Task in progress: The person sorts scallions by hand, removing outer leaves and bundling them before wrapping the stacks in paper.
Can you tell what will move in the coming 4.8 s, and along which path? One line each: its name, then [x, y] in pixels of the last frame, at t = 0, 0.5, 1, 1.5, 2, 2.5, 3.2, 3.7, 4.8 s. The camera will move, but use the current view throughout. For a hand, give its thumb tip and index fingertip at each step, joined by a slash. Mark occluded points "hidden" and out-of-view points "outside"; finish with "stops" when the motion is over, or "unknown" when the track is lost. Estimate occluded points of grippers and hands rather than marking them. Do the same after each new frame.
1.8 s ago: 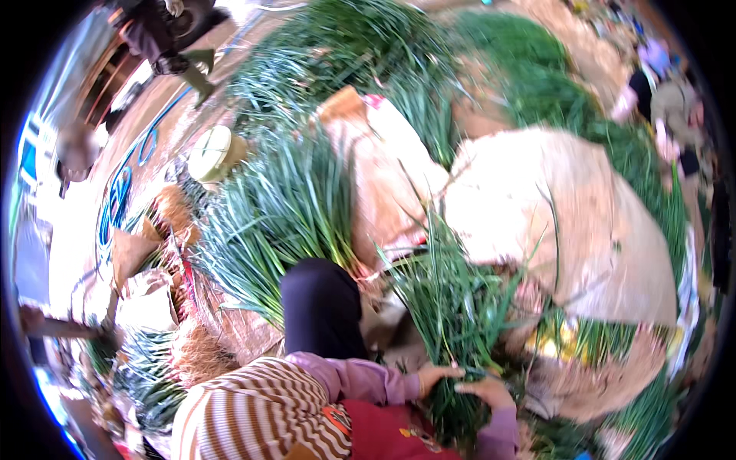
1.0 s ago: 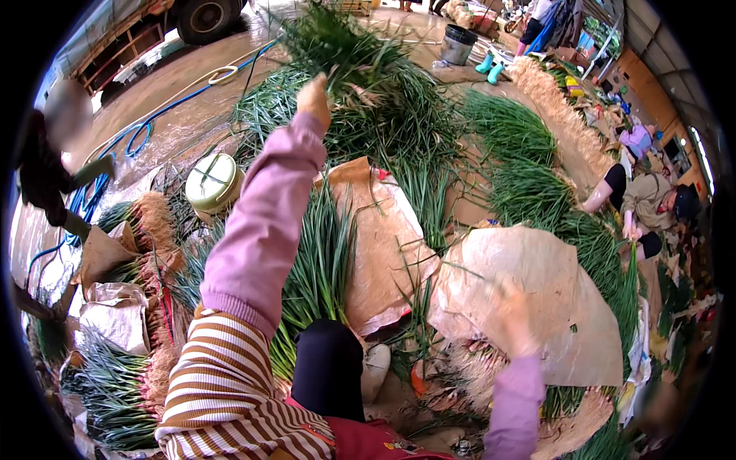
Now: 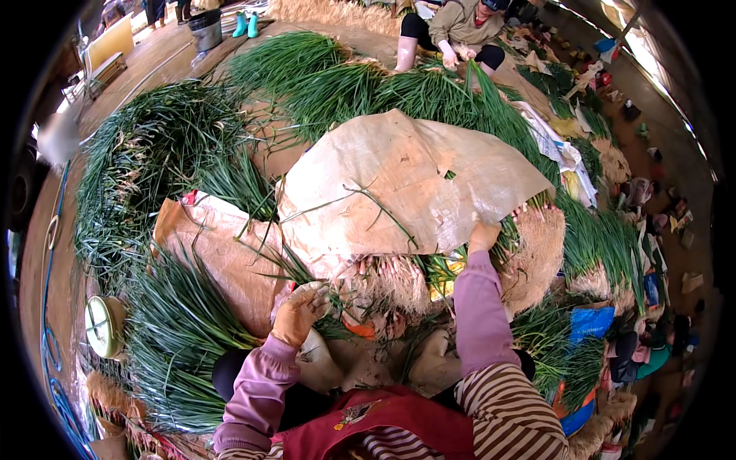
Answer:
large beige paper sheet: [408, 184] [379, 182] [655, 278] [554, 435] [554, 435] [554, 435] [554, 435] hidden hidden
large handful of scallions: hidden hidden hidden hidden [505, 199] [509, 203] [470, 251] [470, 251] hidden
small handful of scallions: hidden hidden hidden hidden hidden hidden [521, 220] [518, 193] hidden
left hand: [309, 291]/[319, 284] [307, 284]/[315, 280] [323, 293]/[330, 287] [332, 296]/[341, 291] [341, 309]/[347, 302] [342, 309]/[344, 305] [358, 322]/[361, 320] [355, 331]/[358, 330] [397, 331]/[399, 328]
right hand: [478, 216]/[491, 218] [498, 143]/[498, 145] [675, 291]/[671, 291] [546, 387]/[543, 390] [528, 253]/[550, 237] [491, 274]/[513, 256] [510, 265]/[520, 252] [543, 224]/[532, 220] [480, 247]/[478, 242]

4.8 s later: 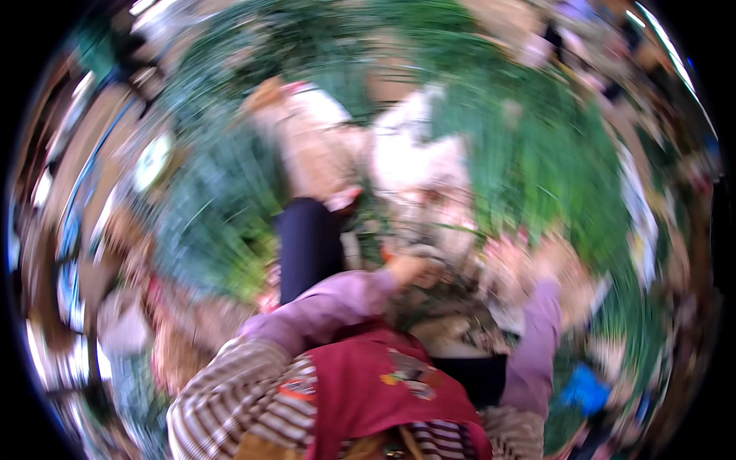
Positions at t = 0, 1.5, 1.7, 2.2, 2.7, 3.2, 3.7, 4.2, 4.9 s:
single scallion: hidden [509, 263] [488, 250] [373, 143] [242, 214] [233, 209] [279, 206] [267, 205] hidden
left hand: [436, 267]/[439, 267] [479, 295]/[478, 294] [463, 286]/[464, 285] [275, 231]/[268, 222] [255, 266]/[230, 258] [259, 258]/[249, 246] [229, 217]/[227, 219] [153, 181]/[148, 189] [238, 207]/[224, 194]
right hand: [545, 239]/[545, 235] [494, 304]/[498, 306] [482, 274]/[479, 267] [352, 123]/[345, 113] [243, 236]/[240, 234] [234, 227]/[230, 225] [288, 237]/[287, 240] [270, 229]/[267, 232] [476, 153]/[469, 152]

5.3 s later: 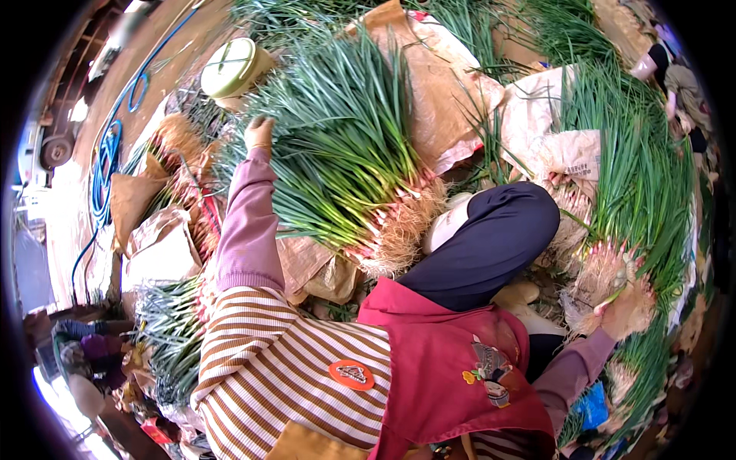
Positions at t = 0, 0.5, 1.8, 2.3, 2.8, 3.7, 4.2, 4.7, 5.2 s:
bunch of scallions: hidden hidden [592, 226] [581, 208] [580, 217] [574, 203] [569, 205] [569, 206] [576, 226]
left hand: [274, 121]/[268, 116] [351, 131]/[350, 110] [569, 267]/[564, 272] [568, 255]/[565, 261] [571, 255]/[570, 254] [571, 248]/[573, 253] [563, 259]/[563, 253] [564, 262]/[566, 258] [566, 268]/[565, 270]
right hand: [634, 283]/[639, 272] [631, 276]/[630, 267] [579, 265]/[572, 271] [558, 265]/[557, 274] [570, 265]/[572, 269] [608, 255]/[609, 257] [601, 253]/[602, 256] [595, 273]/[590, 272] [573, 271]/[562, 279]

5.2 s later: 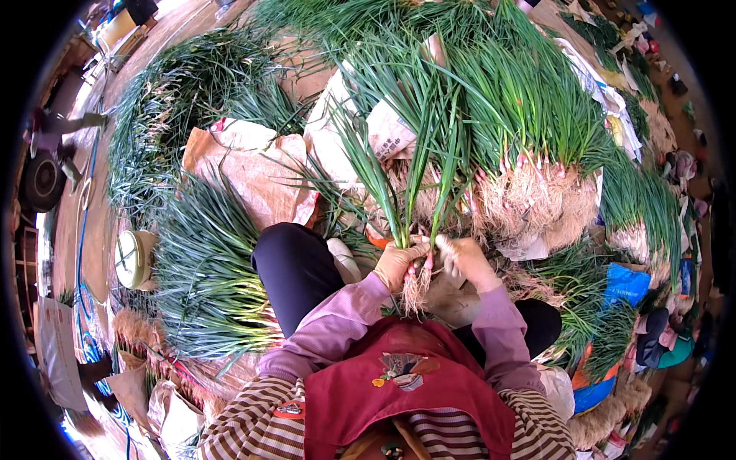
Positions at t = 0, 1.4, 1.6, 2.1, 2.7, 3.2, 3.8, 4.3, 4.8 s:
bunch of scallions: [408, 201] [407, 201] [396, 201] [398, 201] [404, 205] [408, 208] [334, 173] [391, 194] [390, 202]
left hand: [426, 243]/[429, 245] [424, 260]/[416, 265] [417, 253]/[414, 253] [420, 244]/[422, 246] [424, 258]/[418, 258] [423, 256]/[419, 265] [368, 230]/[382, 219] [418, 239]/[418, 244] [412, 249]/[412, 258]
right hand: [440, 238]/[438, 252] [432, 230]/[428, 235] [429, 281]/[431, 276] [439, 211]/[442, 215] [445, 277]/[450, 272] [425, 261]/[427, 265] [467, 183]/[475, 179] [422, 246]/[428, 247] [422, 235]/[420, 239]

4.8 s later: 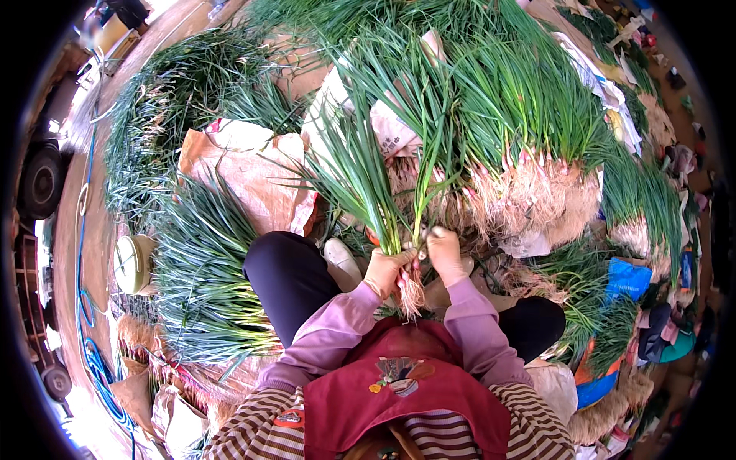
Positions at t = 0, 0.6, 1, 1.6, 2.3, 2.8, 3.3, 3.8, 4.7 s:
bunch of scallions: [391, 201] [392, 203] [394, 206] [392, 207] [387, 189] [396, 201] [395, 201] [397, 204] [358, 160]
left hand: [415, 249]/[415, 258] [423, 266]/[416, 268] [423, 260]/[419, 268] [420, 267]/[422, 268] [413, 248]/[414, 242] [422, 250]/[425, 253] [421, 254]/[418, 265] [420, 256]/[419, 261] [372, 226]/[393, 208]
right hand: [424, 234]/[422, 238] [417, 231]/[433, 227] [427, 253]/[427, 255] [421, 213]/[416, 222] [482, 169]/[483, 168] [434, 257]/[435, 261] [427, 245]/[431, 242] [425, 236]/[424, 241] [524, 182]/[527, 186]

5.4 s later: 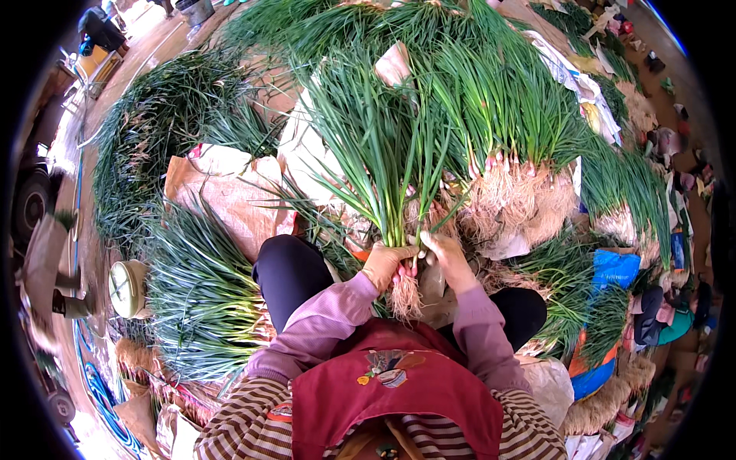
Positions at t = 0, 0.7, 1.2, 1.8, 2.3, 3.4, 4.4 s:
bunch of scallions: [389, 195] [390, 192] [373, 186] [387, 191] [380, 193] [352, 185] [369, 191]
left hand: [418, 246]/[416, 258] [414, 247]/[414, 262] [406, 240]/[405, 253] [416, 240]/[414, 250] [405, 238]/[404, 252] [381, 240]/[380, 231] [391, 244]/[390, 248]
right hand: [427, 235]/[421, 242] [436, 216]/[423, 222] [472, 171]/[480, 177] [421, 250]/[423, 256] [432, 219]/[435, 224] [418, 173]/[427, 177] [393, 211]/[390, 211]

